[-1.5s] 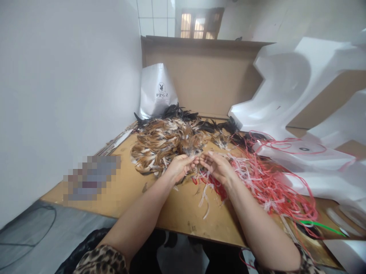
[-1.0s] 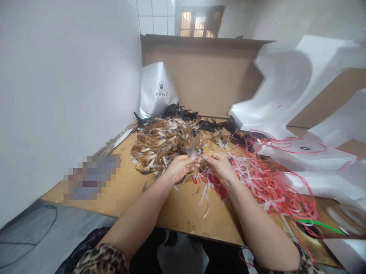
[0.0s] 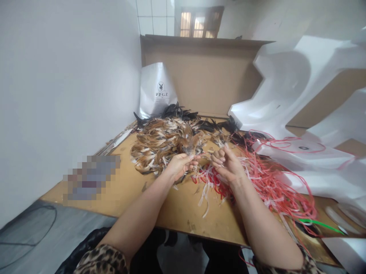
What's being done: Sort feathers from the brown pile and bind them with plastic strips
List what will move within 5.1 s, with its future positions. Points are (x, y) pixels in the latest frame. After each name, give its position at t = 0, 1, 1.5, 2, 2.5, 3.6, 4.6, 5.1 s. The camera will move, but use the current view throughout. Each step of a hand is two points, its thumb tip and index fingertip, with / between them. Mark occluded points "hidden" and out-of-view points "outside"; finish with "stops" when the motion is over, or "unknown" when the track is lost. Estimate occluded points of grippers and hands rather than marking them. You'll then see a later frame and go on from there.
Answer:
small bundle of brown feathers: (193, 146) (194, 150) (194, 150) (195, 148) (195, 149) (210, 180) (196, 157) (209, 174)
left hand: (194, 157)/(196, 159) (197, 161)/(200, 164) (198, 163)/(202, 164) (195, 158)/(197, 161) (197, 159)/(197, 162) (206, 183)/(203, 185) (195, 168)/(197, 171) (206, 181)/(203, 185)
right hand: (224, 146)/(224, 157) (217, 150)/(213, 155) (220, 152)/(216, 155) (203, 163)/(202, 162) (204, 159)/(202, 160) (205, 174)/(205, 174) (198, 169)/(198, 172) (206, 172)/(204, 171)

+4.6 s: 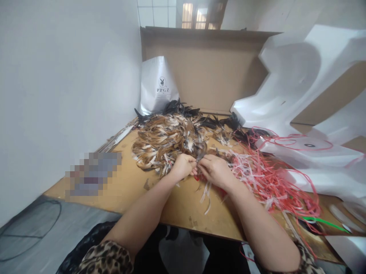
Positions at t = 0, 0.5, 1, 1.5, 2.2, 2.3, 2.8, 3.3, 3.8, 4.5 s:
small bundle of brown feathers: (198, 155) (212, 172) (197, 148) (200, 150) (201, 153) (201, 151) (203, 153) (204, 158) (204, 159) (198, 156)
left hand: (198, 165)/(199, 168) (209, 179)/(206, 182) (201, 159)/(201, 162) (203, 160)/(202, 163) (201, 159)/(201, 162) (200, 158)/(200, 160) (199, 157)/(201, 157) (203, 159)/(204, 161) (202, 161)/(201, 160) (196, 156)/(196, 155)
right hand: (200, 166)/(201, 169) (209, 169)/(207, 169) (201, 157)/(201, 157) (201, 155)/(204, 160) (203, 157)/(208, 163) (204, 157)/(208, 162) (204, 157)/(211, 162) (204, 159)/(207, 163) (207, 162)/(207, 165) (202, 162)/(200, 163)

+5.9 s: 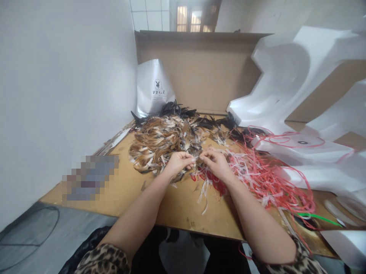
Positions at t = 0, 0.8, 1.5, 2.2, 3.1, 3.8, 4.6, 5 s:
small bundle of brown feathers: (196, 157) (195, 159) (195, 159) (193, 159) (200, 157) (201, 154) (200, 148) (202, 149)
right hand: (202, 157)/(201, 159) (200, 161)/(198, 162) (200, 161)/(193, 156) (197, 160)/(194, 158) (206, 155)/(203, 154) (207, 154)/(205, 153) (200, 156)/(202, 159) (202, 159)/(201, 160)

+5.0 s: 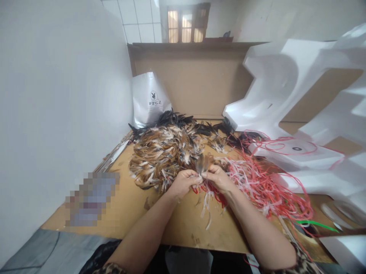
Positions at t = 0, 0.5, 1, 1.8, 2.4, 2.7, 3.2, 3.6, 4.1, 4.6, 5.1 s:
small bundle of brown feathers: (202, 165) (200, 166) (200, 166) (198, 164) (222, 135) (220, 141) (218, 142) (217, 146) stops
left hand: (201, 179)/(199, 179) (200, 178)/(198, 176) (201, 177)/(198, 176) (199, 174)/(198, 174) (198, 172)/(198, 170) (198, 172)/(197, 171) (198, 171)/(198, 171) (197, 171)/(197, 170) (189, 165)/(190, 165) (187, 164)/(187, 164) (190, 167)/(193, 165)
right hand: (203, 175)/(202, 175) (202, 175)/(205, 174) (202, 174)/(204, 174) (202, 172)/(202, 173) (223, 142)/(226, 146) (220, 141)/(225, 145) (220, 146)/(221, 147) (230, 130)/(229, 133) (218, 151)/(215, 152) (202, 174)/(201, 171) (210, 165)/(209, 165)

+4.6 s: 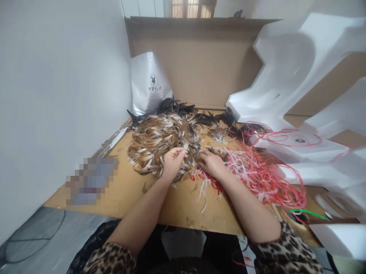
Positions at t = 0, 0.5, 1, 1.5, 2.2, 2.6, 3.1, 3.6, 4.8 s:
small bundle of brown feathers: (186, 145) (188, 145) (197, 156) (194, 152) (185, 144) (185, 146) (191, 150) (193, 150) (186, 144)
left hand: (185, 151)/(186, 151) (188, 154)/(192, 152) (195, 163)/(197, 163) (196, 163)/(196, 163) (188, 154)/(186, 154) (188, 155)/(188, 155) (192, 160)/(194, 159) (194, 162)/(196, 162) (188, 155)/(189, 155)
right hand: (200, 162)/(199, 160) (209, 153)/(208, 153) (208, 153)/(207, 152) (197, 159)/(197, 159) (198, 161)/(194, 159) (204, 153)/(202, 151) (201, 154)/(202, 153) (198, 157)/(198, 155) (198, 154)/(197, 149)

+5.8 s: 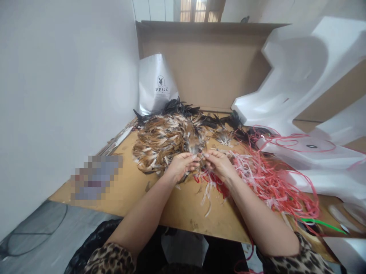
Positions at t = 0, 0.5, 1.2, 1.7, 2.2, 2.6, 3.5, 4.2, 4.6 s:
small bundle of brown feathers: (195, 145) (198, 148) (188, 143) (188, 143) (186, 143) (187, 144) (190, 147) (196, 148) (197, 148)
single brown feather: hidden hidden hidden (186, 172) (196, 160) (198, 156) hidden hidden hidden
left hand: (196, 156)/(196, 157) (200, 160)/(199, 159) (190, 151)/(189, 151) (187, 150)/(187, 150) (185, 149)/(185, 149) (188, 151)/(187, 151) (191, 153)/(190, 153) (198, 159)/(196, 158) (197, 157)/(195, 157)
right hand: (206, 155)/(205, 157) (203, 156)/(203, 158) (199, 161)/(199, 161) (188, 176)/(189, 175) (197, 166)/(196, 167) (199, 162)/(198, 163) (198, 160)/(198, 161) (201, 159)/(198, 160) (203, 158)/(202, 159)

